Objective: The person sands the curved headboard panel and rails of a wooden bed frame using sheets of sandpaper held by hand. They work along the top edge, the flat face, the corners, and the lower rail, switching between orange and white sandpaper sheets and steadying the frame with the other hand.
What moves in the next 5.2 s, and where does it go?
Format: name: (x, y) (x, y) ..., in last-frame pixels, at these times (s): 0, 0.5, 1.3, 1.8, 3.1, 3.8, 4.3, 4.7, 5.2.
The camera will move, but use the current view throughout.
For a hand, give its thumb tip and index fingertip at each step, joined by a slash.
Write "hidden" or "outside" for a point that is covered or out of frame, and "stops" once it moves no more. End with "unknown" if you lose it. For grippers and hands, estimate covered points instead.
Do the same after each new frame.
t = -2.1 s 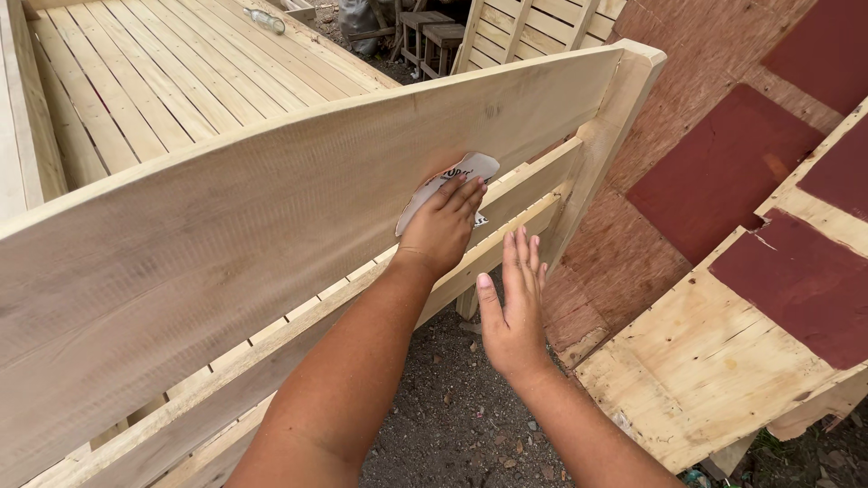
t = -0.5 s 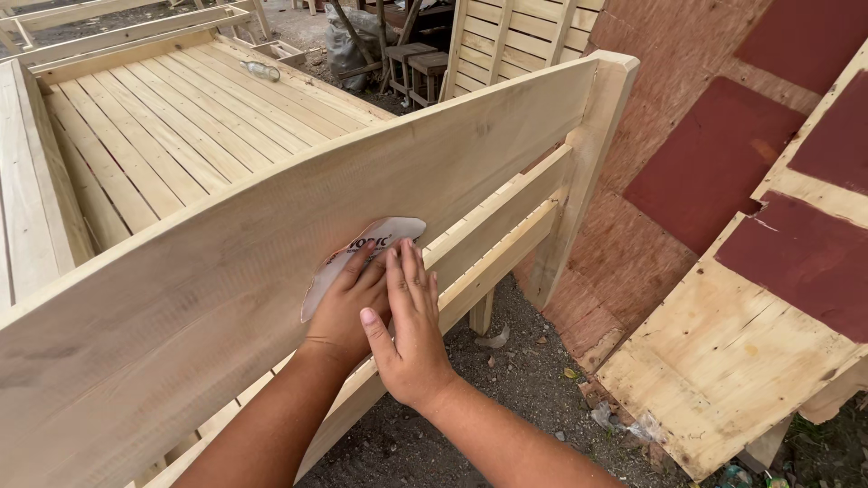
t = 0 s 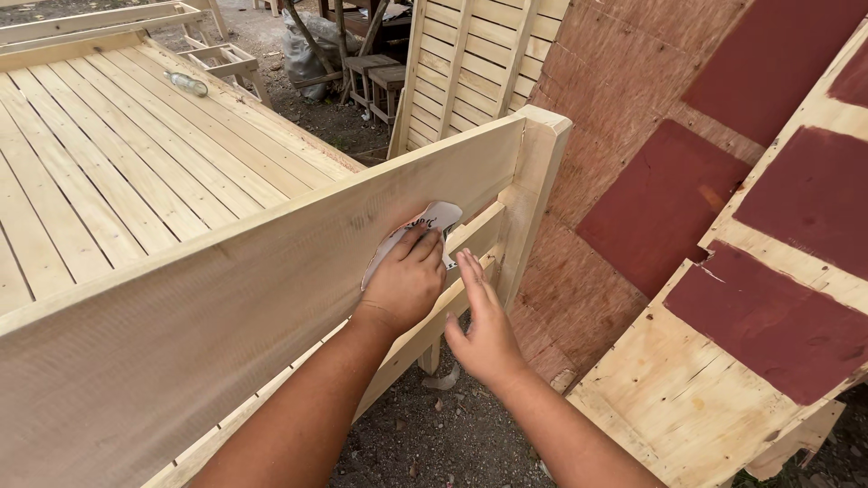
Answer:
orange sandpaper sheet with white backing: (420, 230) (421, 237) (253, 319) (383, 216) (358, 265) (348, 262) (89, 393) (342, 206) (162, 334)
left hand: (434, 277)/(436, 250) (323, 339)/(344, 281) (207, 281)/(136, 278) (223, 278)/(158, 279) (223, 245)/(169, 283) (217, 248)/(169, 275) outside outside outside
right hand: (449, 315)/(463, 251) (397, 276)/(434, 217) (173, 377)/(205, 333) (360, 207)/(397, 170) (332, 272)/(360, 230) (319, 266)/(352, 224) outside/(45, 369) (317, 196)/(357, 159) (109, 349)/(154, 274)

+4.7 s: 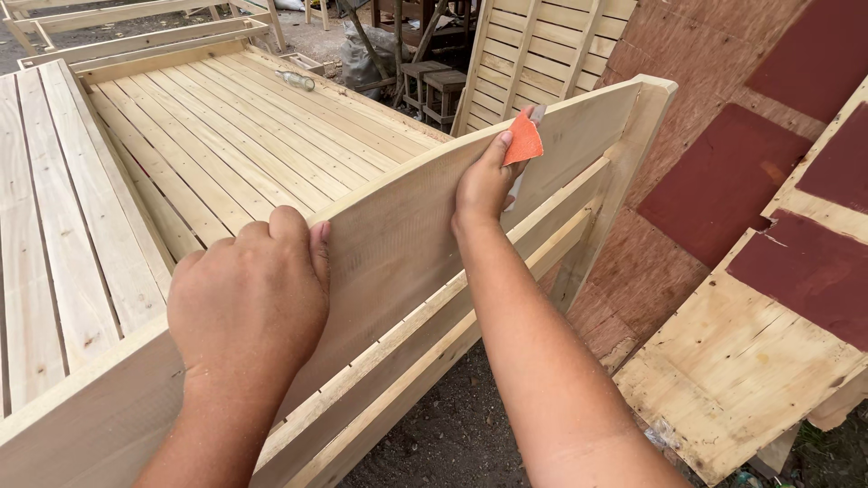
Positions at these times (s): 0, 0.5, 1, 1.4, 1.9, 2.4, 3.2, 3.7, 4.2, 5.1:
orange sandpaper sheet with white backing: (523, 140) (437, 207) (382, 246) (457, 219) (450, 242) (398, 252) (243, 381) (270, 327) (244, 343) (71, 470)
left hand: (324, 225)/(283, 264) (333, 226)/(297, 253) (333, 222)/(296, 252) (264, 304)/(256, 238) (215, 433)/(231, 373) outside/(137, 435) outside outside outside outside
right hand: (514, 129)/(533, 107) (409, 213)/(432, 168) (349, 268)/(363, 214) (435, 222)/(458, 189) (428, 244)/(448, 222) (369, 256)/(400, 215) (188, 430)/(170, 385) (221, 368)/(234, 307) (196, 372)/(220, 308) outside

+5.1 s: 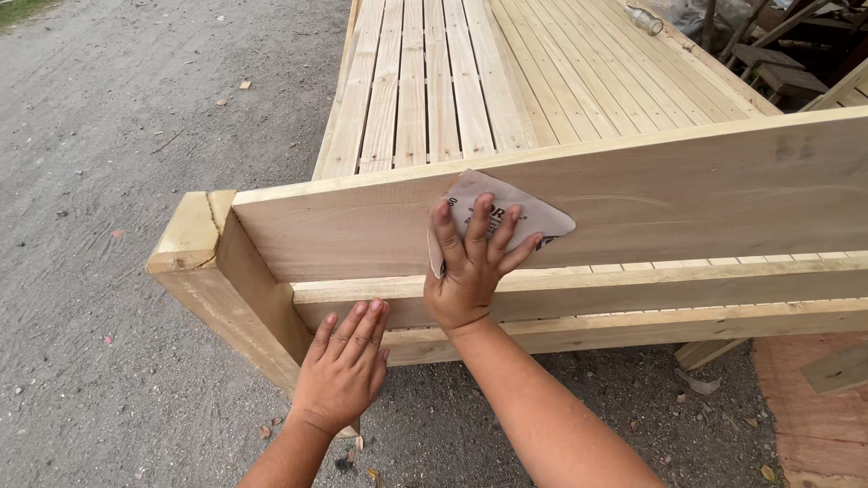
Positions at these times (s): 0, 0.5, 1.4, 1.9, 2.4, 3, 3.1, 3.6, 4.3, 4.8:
orange sandpaper sheet with white backing: (491, 221) (380, 240) (522, 244) (304, 275) (293, 273) (287, 225) (297, 237) (304, 272) (275, 211) (276, 230)
left hand: (383, 351)/(382, 305) (397, 365)/(393, 329) (396, 338)/(391, 298) (211, 264)/(161, 224) (184, 261)/(205, 200) (189, 265)/(216, 203) (191, 265)/(216, 200) (192, 266)/(216, 200) (187, 267)/(213, 203) (185, 268)/(213, 201)
right hand: (441, 246)/(438, 206) (355, 261)/(321, 238) (472, 267)/(482, 228) (284, 319)/(267, 269) (264, 310)/(271, 252) (275, 274)/(274, 226) (283, 277)/(280, 233) (288, 300)/(289, 255) (259, 277)/(264, 227) (256, 289)/(266, 236)

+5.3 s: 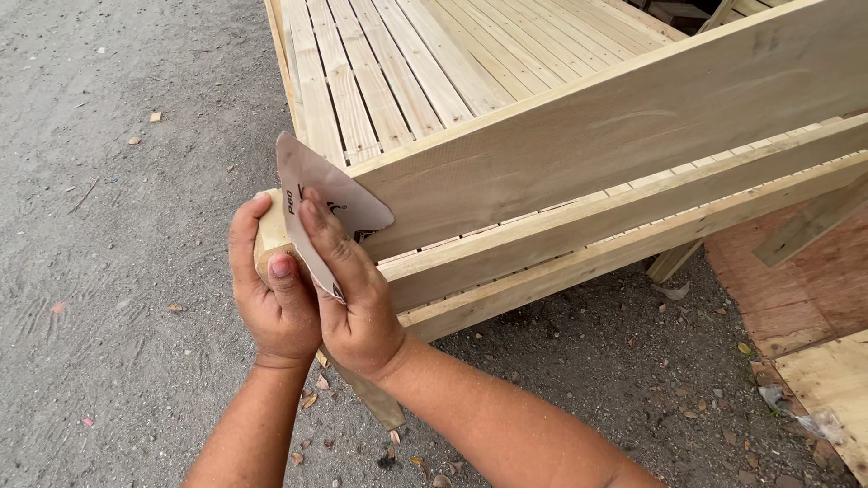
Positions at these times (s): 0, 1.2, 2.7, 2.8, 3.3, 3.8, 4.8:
orange sandpaper sheet with white backing: (324, 209) (318, 177) (503, 220) (440, 165) (397, 212) (400, 242) (428, 235)
left hand: (281, 259)/(267, 200) (282, 261)/(267, 201) (286, 260)/(265, 200) (286, 260)/(265, 199) (285, 265)/(266, 204) (285, 263)/(265, 203) (311, 279)/(207, 248)
right hand: (319, 271)/(313, 213) (331, 241)/(311, 200) (486, 252)/(500, 205) (424, 223)/(425, 164) (357, 244)/(338, 209) (355, 279)/(343, 247) (391, 268)/(383, 226)

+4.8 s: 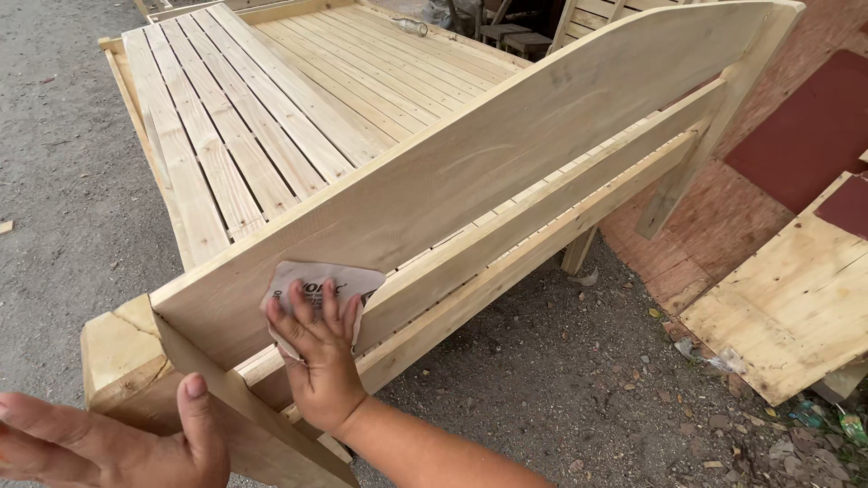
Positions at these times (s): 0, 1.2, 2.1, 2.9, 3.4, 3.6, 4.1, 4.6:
orange sandpaper sheet with white backing: (320, 298) (358, 314) (304, 362) (440, 273) (470, 239) (478, 241) (388, 302) (306, 349)
left hand: (192, 382)/(41, 389) (302, 400)/(317, 385) (346, 403)/(348, 378) (463, 287)/(451, 239) (482, 267)/(481, 222) (501, 264)/(489, 216) (376, 320)/(386, 270) (318, 370)/(330, 309)
right hand: (288, 343)/(267, 302) (357, 304)/(347, 294) (360, 350)/(356, 355) (489, 252)/(488, 270) (494, 222)/(493, 212) (507, 205)/(498, 206) (458, 246)/(453, 227) (445, 254)/(444, 243)

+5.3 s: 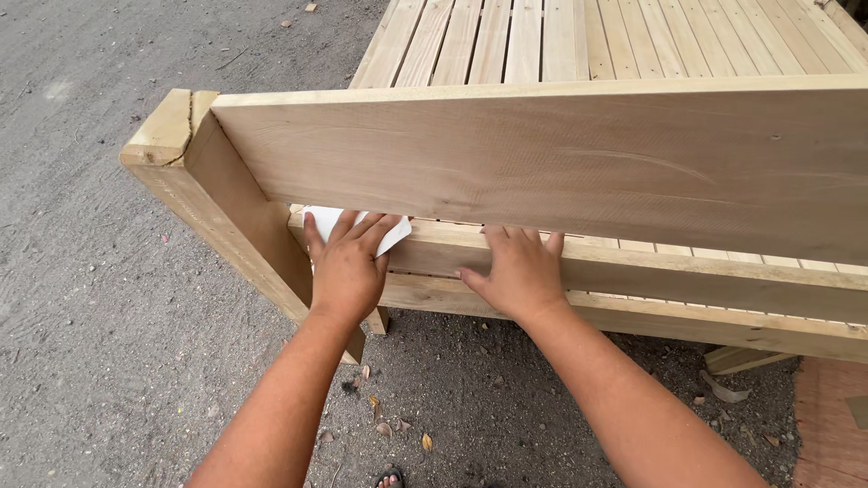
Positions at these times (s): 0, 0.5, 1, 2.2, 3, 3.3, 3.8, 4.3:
orange sandpaper sheet with white backing: (354, 229) (369, 230) (423, 235) (682, 279) (494, 263) (516, 273) (610, 289) (809, 313)
left hand: (384, 260)/(399, 218) (408, 255)/(418, 218) (441, 260)/(454, 218) (687, 307)/(738, 270) (496, 310)/(543, 267) (521, 292)/(545, 251) (616, 286)/(608, 267) (817, 305)/(797, 293)
right hand: (458, 274)/(486, 236) (447, 271)/(473, 239) (448, 266)/(477, 244) (697, 350)/(792, 311) (528, 296)/(514, 293) (539, 291)/(531, 290) (617, 300)/(603, 302) (758, 343)/(749, 342)

